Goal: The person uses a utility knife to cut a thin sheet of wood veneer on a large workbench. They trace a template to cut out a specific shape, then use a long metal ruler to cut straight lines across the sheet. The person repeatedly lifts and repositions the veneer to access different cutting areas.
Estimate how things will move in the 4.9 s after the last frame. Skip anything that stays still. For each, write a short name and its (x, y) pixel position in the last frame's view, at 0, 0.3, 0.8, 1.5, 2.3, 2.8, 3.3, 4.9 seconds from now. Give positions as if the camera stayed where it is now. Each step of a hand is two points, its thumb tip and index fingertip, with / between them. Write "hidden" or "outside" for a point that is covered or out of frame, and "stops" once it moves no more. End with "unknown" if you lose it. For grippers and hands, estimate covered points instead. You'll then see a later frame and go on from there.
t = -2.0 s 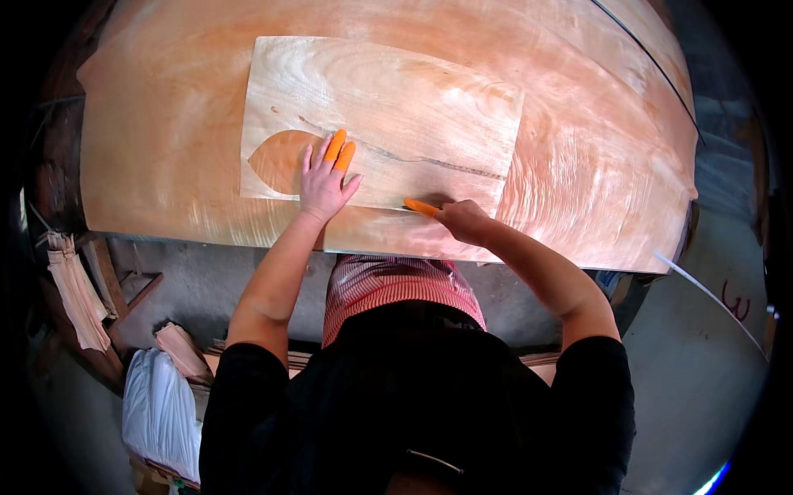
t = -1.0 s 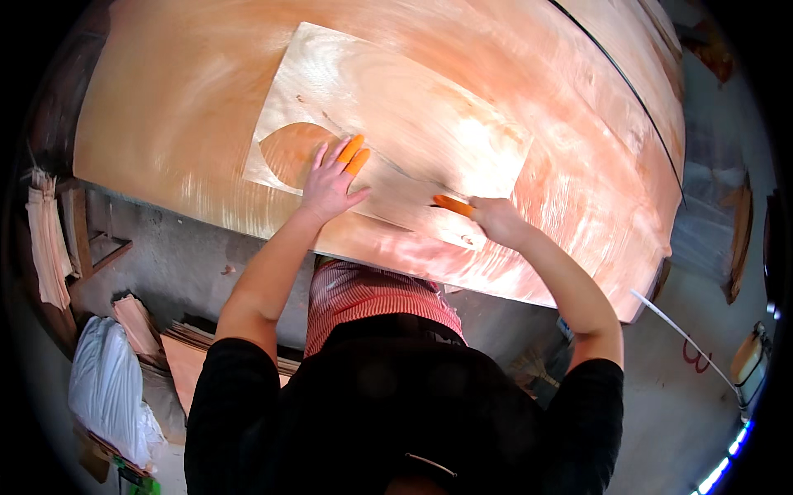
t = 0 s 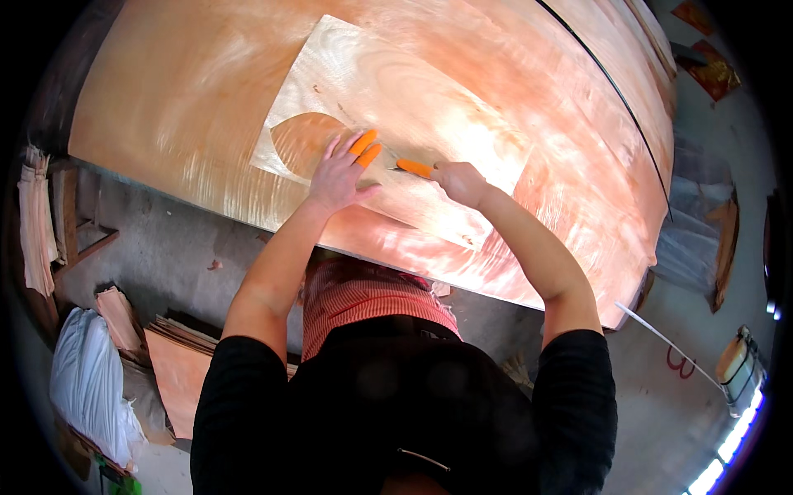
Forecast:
utility knife: (413, 172) (428, 178) (435, 186) (435, 248) (445, 252) (517, 207) (555, 177) (343, 354)
small pale veneer sheet with cutouts: (396, 134) (396, 134) (396, 134) (396, 134) (396, 134) (398, 134) (424, 133) (228, 274)
left hand: (377, 185)/(378, 146) (377, 183)/(377, 147) (388, 194)/(400, 171) (394, 204)/(408, 181) (395, 205)/(408, 179) (395, 205)/(407, 187) (397, 208)/(412, 193) (204, 302)/(211, 288)
right hand: (441, 180)/(435, 180) (458, 197)/(453, 192) (460, 206)/(456, 198) (429, 266)/(437, 250) (443, 268)/(450, 260) (506, 195)/(507, 200) (531, 178)/(531, 181) (335, 361)/(339, 354)

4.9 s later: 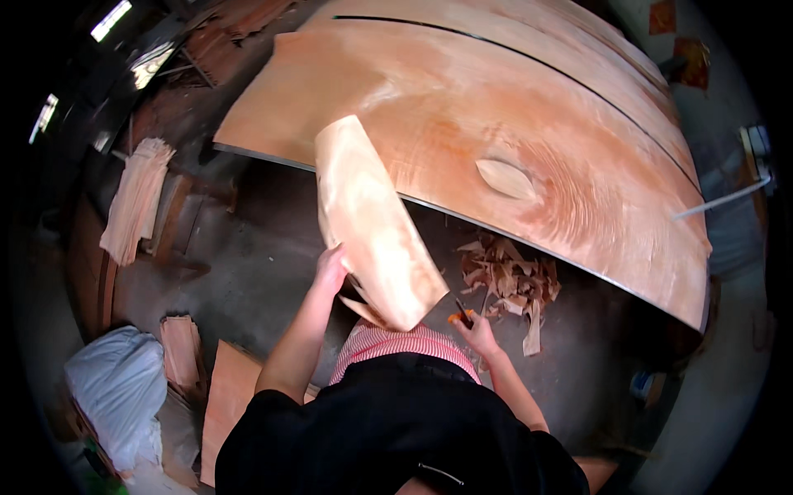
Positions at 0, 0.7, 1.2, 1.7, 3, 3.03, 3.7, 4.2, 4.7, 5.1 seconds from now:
utility knife: (463, 314) (343, 271) (259, 208) (240, 166) (305, 329) (307, 331) (427, 352) (645, 287) (704, 230) (684, 247)
small pale veneer sheet with cutouts: (372, 223) (219, 232) (161, 207) (131, 197) (146, 185) stops
white tape strip: hidden hidden hidden hidden hidden hidden hidden (693, 206) (709, 205) (682, 242)
left hand: (342, 245)/(348, 241) (196, 258)/(198, 256) (133, 233)/(133, 234) (113, 220)/(113, 221) (241, 234)/(251, 228) (244, 233)/(254, 227) (413, 251)/(423, 249) (496, 225)/(498, 227) (542, 247)/(542, 246) (543, 253)/(541, 250)
right hand: (456, 321)/(459, 320) (339, 277)/(345, 276) (254, 210)/(261, 210) (236, 172)/(241, 175) (295, 329)/(296, 328) (297, 330)/(299, 329) (417, 348)/(419, 345) (640, 278)/(640, 277) (700, 218)/(698, 213) (689, 234)/(687, 229)

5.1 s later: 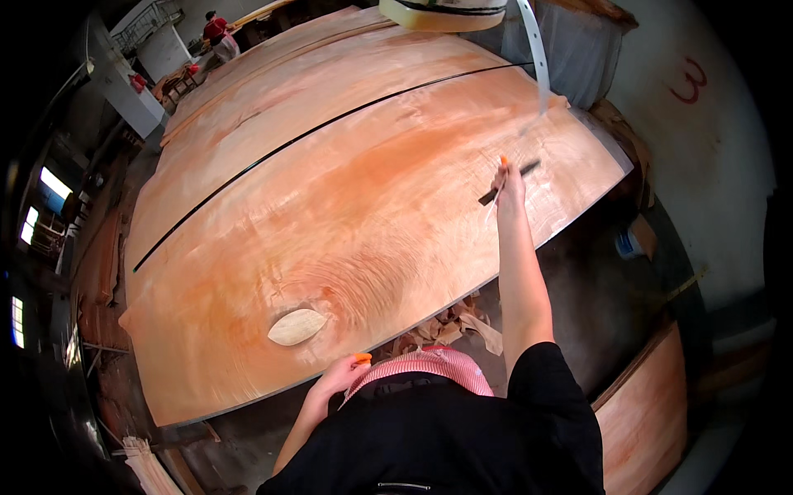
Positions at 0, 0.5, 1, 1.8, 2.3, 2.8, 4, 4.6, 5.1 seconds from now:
utility knife: (509, 182) (406, 284) (357, 320) (344, 317) (353, 330) (347, 315) (332, 343) (310, 328) (288, 323)
leaf-shaped veneer patch: (297, 327) (297, 327) (291, 330) (286, 329) (285, 328) (280, 329) (270, 329) stops
white tape strip: (499, 186) (407, 314) (352, 333) (340, 343) (340, 340) (327, 322) (308, 349) (295, 343) (272, 343)
left hand: (365, 367)/(367, 359) (342, 358)/(336, 347) (337, 351)/(323, 328) (332, 345)/(326, 323) (333, 350)/(331, 327) (316, 343)/(306, 324) (308, 357)/(302, 339) (295, 357)/(284, 339) (282, 358)/(272, 337)
right hand: (501, 163)/(494, 163) (396, 293)/(402, 301) (356, 329)/(357, 327) (341, 325)/(348, 316) (347, 341)/(356, 340) (343, 326)/(347, 330) (324, 351)/(327, 355) (307, 339)/(311, 340) (288, 336)/(296, 329)

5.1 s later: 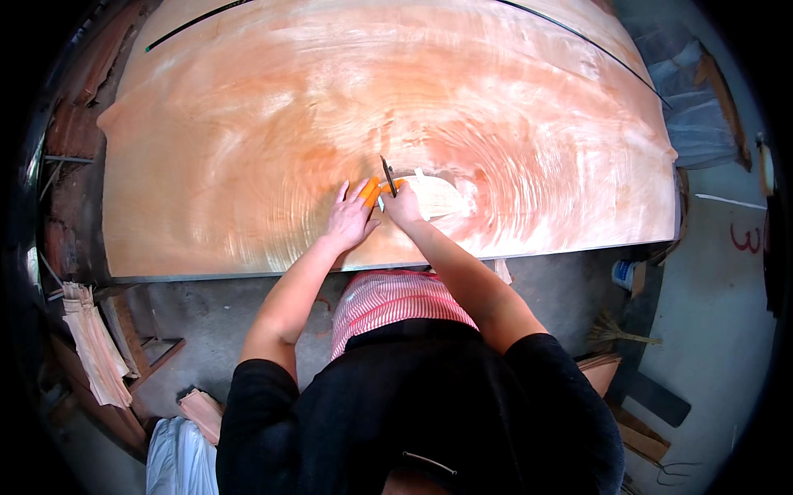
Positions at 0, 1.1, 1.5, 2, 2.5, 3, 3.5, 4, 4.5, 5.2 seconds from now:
utility knife: (390, 178) (510, 270) (452, 234) (441, 252) (396, 210) (510, 277) (525, 258) (526, 248) (524, 234) (194, 233)
large reddish veneer sheet: (387, 74) (425, 93) (432, 86) (413, 91) (407, 71) (421, 84) (414, 83) (355, 60) (294, 66) (246, 63)
brown veneer scrap: hidden hidden (440, 199) (434, 260) hidden hidden hidden hidden hidden hidden
left hand: (379, 224)/(379, 192) (336, 246)/(343, 259) (320, 177)/(335, 187) (325, 176)/(341, 183) (326, 151)/(342, 157) (312, 249)/(323, 246) (292, 247)/(298, 243) (309, 271)/(315, 272) (341, 304)/(346, 306) (210, 362)/(215, 357)
right hand: (386, 194)/(396, 189) (510, 255)/(503, 251) (459, 239)/(455, 230) (439, 257)/(431, 241) (397, 222)/(390, 202) (511, 264)/(503, 260) (525, 238)/(524, 248) (528, 227)/(527, 238) (516, 224)/(514, 228) (194, 236)/(188, 238)

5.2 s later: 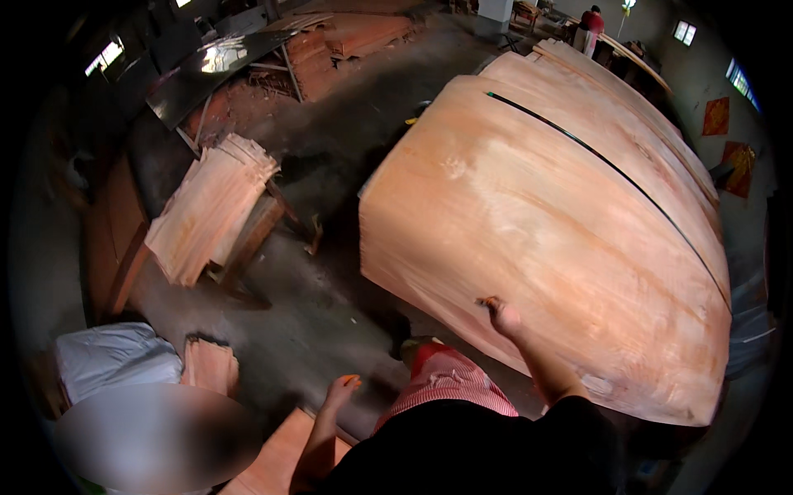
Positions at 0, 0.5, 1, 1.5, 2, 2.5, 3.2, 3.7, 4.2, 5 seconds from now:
utility knife: (493, 304) (452, 190) (438, 190) (424, 186) (422, 177) (420, 179) (423, 205) (416, 200) (416, 202) (483, 122)
yellow-handled brush: (413, 120) (413, 120) (413, 120) (413, 120) (413, 120) (418, 121) (445, 98) (519, 171) (404, 136) (421, 113)
left hand: (355, 379)/(357, 378) (278, 327)/(281, 327) (271, 207)/(277, 213) (330, 143)/(332, 147) (406, 138)/(401, 150) (414, 138)/(410, 143) (428, 104)/(420, 109) (506, 174)/(495, 170) (392, 125)/(388, 119) (414, 110)/(409, 114)
right hand: (492, 306)/(481, 301) (453, 187)/(451, 175) (439, 186)/(445, 180) (426, 183)/(438, 173) (424, 173)/(440, 174) (424, 177)/(436, 182) (427, 210)/(443, 212) (419, 206)/(440, 208) (416, 209)/(438, 210) (485, 122)/(496, 121)

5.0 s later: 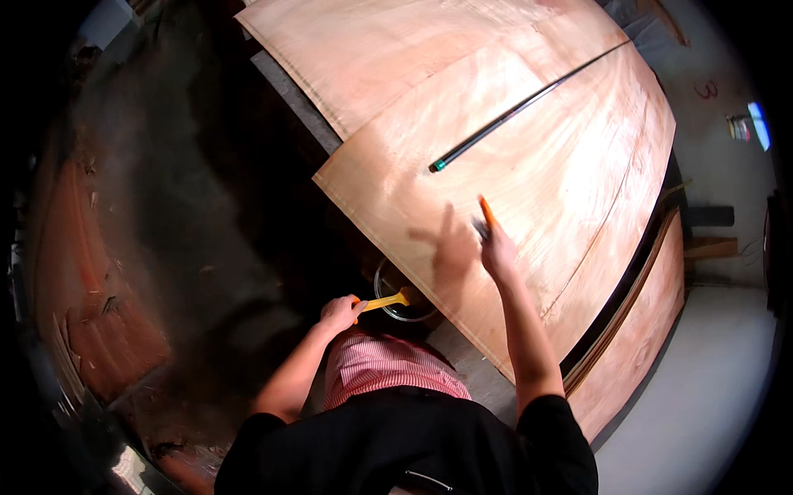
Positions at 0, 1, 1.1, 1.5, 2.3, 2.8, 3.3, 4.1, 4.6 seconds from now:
utility knife: (483, 231) (457, 233) (486, 237) (534, 362) (500, 335) (557, 391) (567, 454) (593, 469) (589, 476)
large reddish veneer sheet: (527, 173) (595, 225) (593, 228) (603, 249) (627, 277) (638, 322) (644, 370) (642, 390) (635, 415)
long black rod with green tip: (533, 98) (545, 169) (551, 169) (418, 319) (434, 352) (492, 387) (536, 461) (579, 479) (572, 486)
left hand: (364, 303)/(356, 306) (400, 333)/(392, 329) (402, 342)/(394, 338) (422, 349)/(415, 348) (456, 388)/(457, 364) (475, 370)/(474, 358) (532, 391)/(519, 392) (557, 381)/(553, 382) (565, 408)/(565, 403)
right hand: (487, 231)/(490, 208) (463, 238)/(463, 219) (488, 243)/(486, 225) (542, 350)/(539, 345) (488, 336)/(488, 329) (551, 386)/(549, 386) (570, 447)/(569, 448) (591, 464)/(591, 463) (587, 473)/(587, 473)

